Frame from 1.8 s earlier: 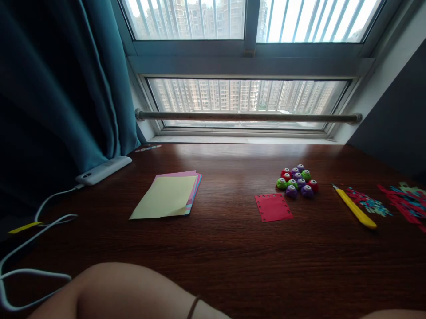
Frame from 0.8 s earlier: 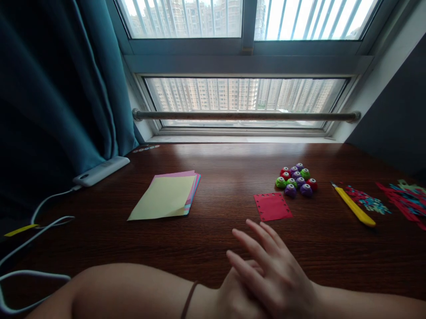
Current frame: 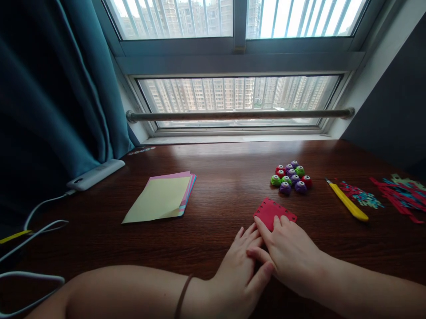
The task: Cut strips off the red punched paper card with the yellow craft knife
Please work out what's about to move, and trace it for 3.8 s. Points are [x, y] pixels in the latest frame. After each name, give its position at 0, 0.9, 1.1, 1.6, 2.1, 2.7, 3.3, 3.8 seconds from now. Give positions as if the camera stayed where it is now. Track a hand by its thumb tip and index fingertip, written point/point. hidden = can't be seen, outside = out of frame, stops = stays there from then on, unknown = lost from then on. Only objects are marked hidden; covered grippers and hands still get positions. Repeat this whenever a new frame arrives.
red punched paper card: [274, 215] [266, 226] [267, 227] [267, 233] [270, 245] [273, 251] [271, 250] [271, 248]
yellow craft knife: [347, 202] [340, 190] [341, 192] [303, 193] [271, 208] [264, 215] [265, 215] [272, 217]
left hand: [274, 269]/[274, 230] [258, 278]/[264, 236] [255, 273]/[262, 238] [254, 272]/[257, 241] [253, 276]/[257, 245] [252, 275]/[256, 245] [254, 278]/[257, 246] [255, 285]/[258, 247]
right hand: [250, 245]/[257, 217] [332, 187]/[334, 182] [337, 195]/[344, 194] [302, 183]/[291, 187] [277, 211]/[266, 207] [271, 220]/[261, 213] [273, 219]/[261, 213] [281, 220]/[269, 213]

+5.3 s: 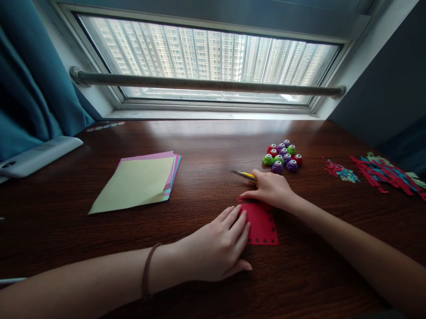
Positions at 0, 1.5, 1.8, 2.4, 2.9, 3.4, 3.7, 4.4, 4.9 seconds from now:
yellow craft knife: [254, 178] [263, 207] [264, 207] [277, 207] [290, 207] [291, 208] [275, 196] [252, 189] [275, 186]
red punched paper strip: hidden hidden hidden hidden hidden hidden hidden [249, 208] [256, 184]
left hand: [251, 269]/[251, 226] [257, 299]/[254, 235] [257, 300]/[254, 235] [255, 291]/[256, 236] [255, 292]/[257, 236] [256, 292]/[256, 236] [256, 299]/[256, 236] [257, 305]/[253, 239] [258, 308]/[252, 235]
right hand: [240, 195]/[255, 184] [267, 208]/[268, 211] [268, 208]/[268, 211] [281, 209]/[284, 212] [294, 210]/[294, 211] [294, 210]/[299, 214] [270, 201]/[275, 204] [240, 204]/[247, 185] [274, 192]/[280, 201]

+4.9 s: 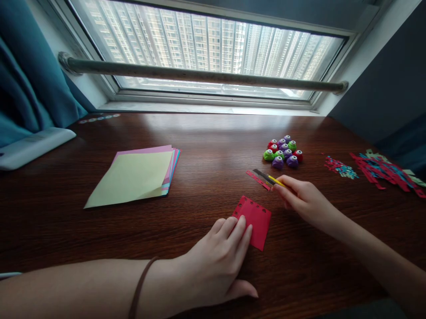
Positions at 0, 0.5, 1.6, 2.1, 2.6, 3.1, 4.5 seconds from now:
red punched paper card: [252, 222] [252, 221] [252, 221] [252, 220] [252, 224] [252, 228] [247, 237]
yellow craft knife: [276, 182] [262, 204] [273, 202] [286, 202] [290, 203] [264, 187] [263, 180]
red punched paper strip: [259, 181] [259, 181] [259, 181] [259, 181] [259, 181] [259, 181] [246, 190]
red punched paper strip: [259, 179] [259, 179] [259, 179] [259, 179] [259, 179] [259, 179] [246, 188]
red punched paper strip: hidden hidden hidden hidden [250, 206] [262, 215] [260, 208]
left hand: [258, 300]/[252, 230] [257, 299]/[255, 229] [257, 286]/[258, 229] [256, 286]/[258, 229] [255, 286]/[257, 229] [256, 293]/[255, 237] [255, 298]/[251, 252]
right hand: [275, 187]/[281, 197] [269, 209]/[258, 201] [283, 206]/[271, 200] [294, 205]/[283, 201] [297, 207]/[286, 202] [257, 197]/[262, 194] [256, 190]/[259, 187]

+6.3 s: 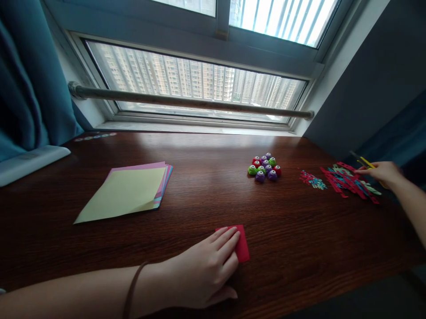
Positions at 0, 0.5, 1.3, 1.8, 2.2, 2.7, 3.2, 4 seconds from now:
red punched paper card: [233, 244] [233, 243] [244, 235] [244, 235] [244, 235] [244, 235] [244, 236] [238, 231]
yellow craft knife: hidden [368, 159] [343, 210] [303, 186] [298, 178] [304, 185] stops
left hand: [234, 295]/[239, 256] [233, 297]/[240, 256] [236, 300]/[250, 244] [235, 298]/[250, 237] [230, 294]/[249, 241] [230, 296]/[247, 244] [234, 302]/[250, 260] [234, 314]/[244, 266]

